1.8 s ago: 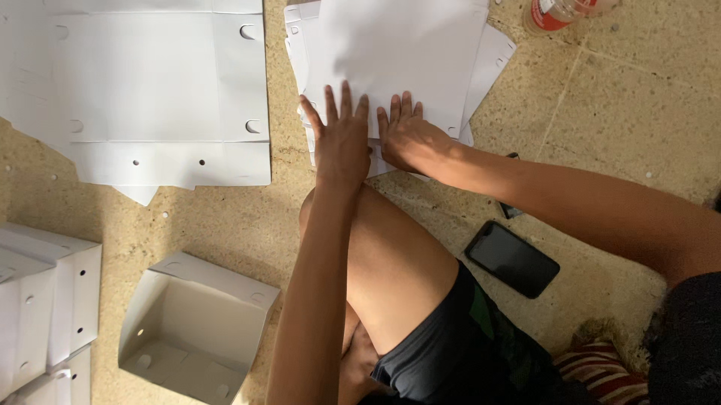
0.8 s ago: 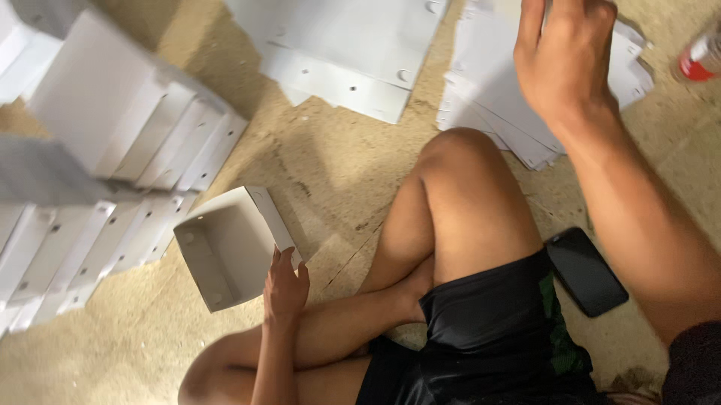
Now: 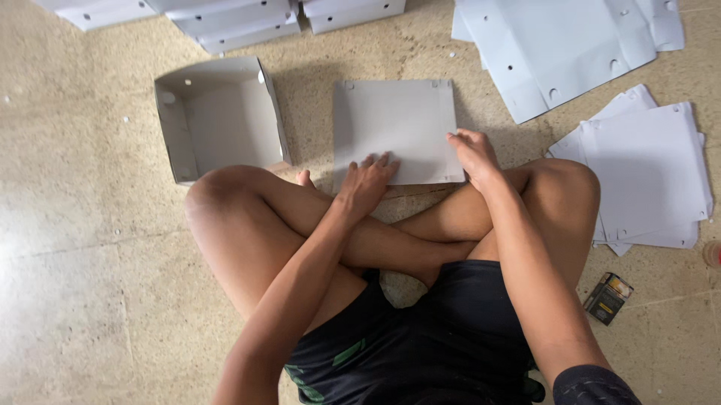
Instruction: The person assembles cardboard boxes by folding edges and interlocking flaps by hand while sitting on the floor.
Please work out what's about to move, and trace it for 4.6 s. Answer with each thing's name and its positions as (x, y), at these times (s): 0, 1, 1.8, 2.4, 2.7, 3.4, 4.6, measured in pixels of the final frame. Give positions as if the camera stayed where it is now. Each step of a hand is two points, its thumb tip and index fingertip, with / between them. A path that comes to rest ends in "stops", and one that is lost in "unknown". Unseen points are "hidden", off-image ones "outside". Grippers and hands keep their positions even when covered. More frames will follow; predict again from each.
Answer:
shallow white cardboard lid: (395, 133) (371, 126) (358, 134) (367, 144) (372, 142) (383, 133) (380, 133)
left hand: (384, 187)/(397, 161) (425, 162)/(427, 153) (425, 160)/(426, 152) (428, 125)/(429, 125) (429, 121)/(431, 121) (437, 108)/(438, 106) (431, 108)/(434, 104)
right hand: (446, 135)/(449, 131) (434, 155)/(434, 150) (439, 155)/(432, 148) (431, 126)/(433, 117) (439, 126)/(437, 119) (441, 111)/(444, 98) (442, 109)/(443, 102)

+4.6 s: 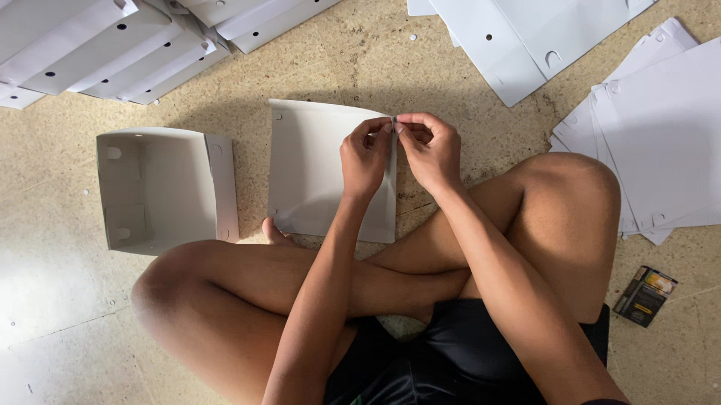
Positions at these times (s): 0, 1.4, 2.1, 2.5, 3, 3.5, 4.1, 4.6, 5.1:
shallow white cardboard lid: (331, 171) (319, 162) (344, 161) (339, 145) (330, 123) (313, 115) (284, 123) (303, 118) (291, 129)
left hand: (385, 128)/(389, 121) (382, 129)/(389, 123) (393, 156)/(384, 125) (385, 239)/(378, 193) (386, 193)/(379, 194) (370, 176)/(375, 161) (378, 168)/(371, 153) (368, 164)/(371, 149) (372, 164)/(373, 155)
right hand: (399, 127)/(399, 117) (388, 130)/(393, 119) (421, 126)/(424, 122) (394, 150)/(422, 138) (390, 179)/(396, 173) (374, 169)/(381, 161) (378, 156)/(374, 144) (376, 157)/(379, 134) (376, 167)/(370, 157)

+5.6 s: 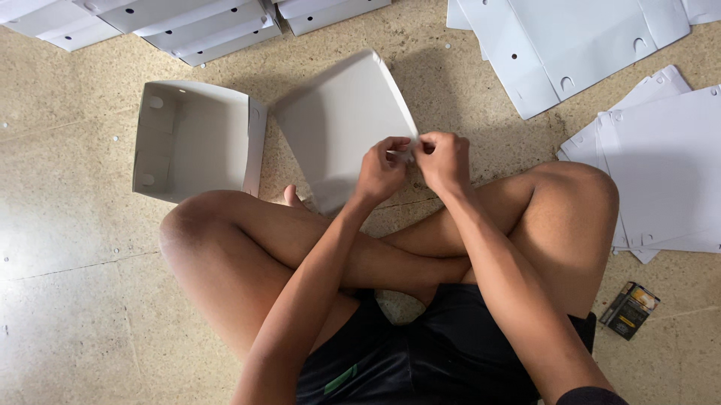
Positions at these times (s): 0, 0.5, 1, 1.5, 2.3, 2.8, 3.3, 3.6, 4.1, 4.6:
shallow white cardboard lid: (342, 127) (381, 116) (373, 105) (371, 98) (365, 163) (361, 161) stops
left hand: (403, 159)/(409, 143) (355, 205)/(383, 156) (402, 193)/(400, 149) (401, 157)/(404, 154) (426, 141)/(419, 123) (418, 122)/(412, 119) (421, 126)/(414, 121) (422, 128)/(417, 122) (416, 123)/(410, 121) (415, 128)/(414, 105)
right hand: (416, 143)/(413, 139) (450, 119)/(465, 113) (417, 146)/(419, 141) (415, 147)/(414, 147) (423, 129)/(429, 125) (416, 131)/(417, 120) (424, 138)/(419, 121) (424, 137)/(418, 123) (418, 144)/(418, 121) (424, 127)/(422, 126)

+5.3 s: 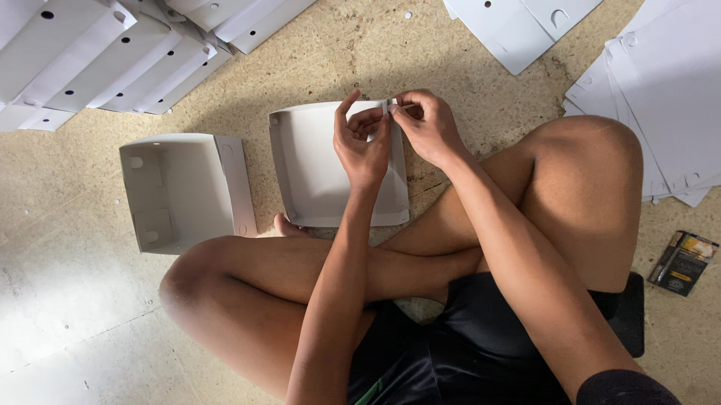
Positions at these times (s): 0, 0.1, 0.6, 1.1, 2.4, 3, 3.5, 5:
shallow white cardboard lid: (338, 164) (337, 164) (336, 163) (338, 164) (339, 172) (339, 173) (343, 132) (305, 123)
left hand: (387, 116)/(355, 92) (386, 115)/(355, 91) (382, 111)/(361, 100) (383, 109)/(372, 104) (383, 124)/(388, 113) (388, 124)/(378, 105) (386, 225)/(381, 165) (379, 147)/(375, 134)
right hand: (394, 109)/(392, 108) (393, 109)/(392, 109) (387, 111)/(385, 108) (392, 112)/(390, 111) (390, 122)/(396, 121) (395, 124)/(395, 117) (413, 107)/(420, 97) (374, 143)/(376, 141)

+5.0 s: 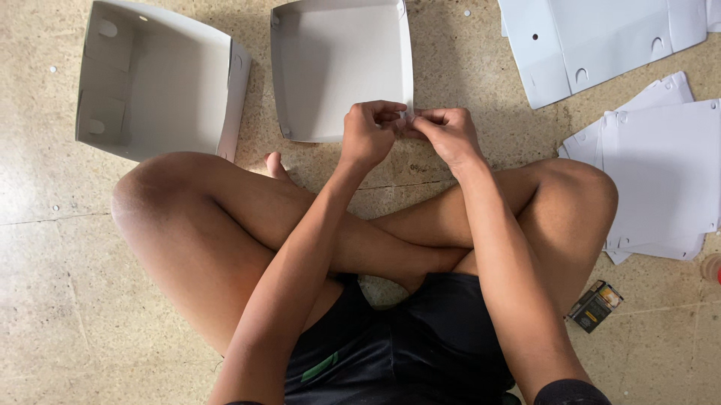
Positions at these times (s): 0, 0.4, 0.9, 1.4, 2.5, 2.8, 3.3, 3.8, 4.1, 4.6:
deep open white cardboard box: (162, 85) (162, 85) (162, 85) (162, 85) (162, 85) (162, 85) (162, 85) (255, 78) (365, 72) (382, 76)
shallow white cardboard lid: (341, 68) (343, 65) (335, 61) (336, 77) (399, 60) (386, 62) (403, 60) (479, 43) outside (459, 25)
left hand: (405, 122)/(406, 108) (399, 123)/(404, 107) (399, 118)/(400, 104) (396, 131)/(400, 116) (355, 128)/(326, 95) (340, 114)/(333, 112) (283, 84)/(216, 31) (331, 117)/(338, 107) (391, 155)/(405, 145) (373, 155)/(306, 85)
right hand: (403, 116)/(404, 115) (405, 116)/(408, 114) (403, 119)/(400, 111) (401, 129)/(403, 130) (439, 130)/(450, 119) (432, 129)/(441, 114) (453, 103)/(444, 116) (545, 81)/(531, 87) (591, 65)/(593, 55) (520, 77)/(536, 46)

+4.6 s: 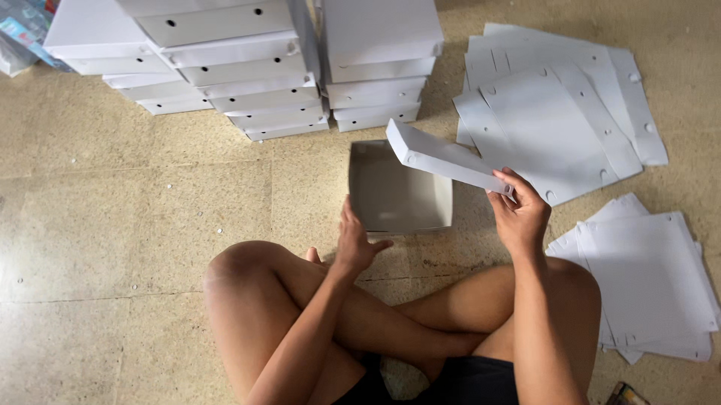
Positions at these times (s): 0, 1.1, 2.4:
deep open white cardboard box: (400, 189) (435, 208) (294, 171)
shallow white cardboard lid: (448, 159) (441, 133) (416, 176)
left hand: (394, 242)/(347, 193) (423, 179)/(432, 157) (441, 232)/(440, 229)
right hand: (493, 188)/(498, 170) (470, 145)/(473, 124) (436, 223)/(433, 233)

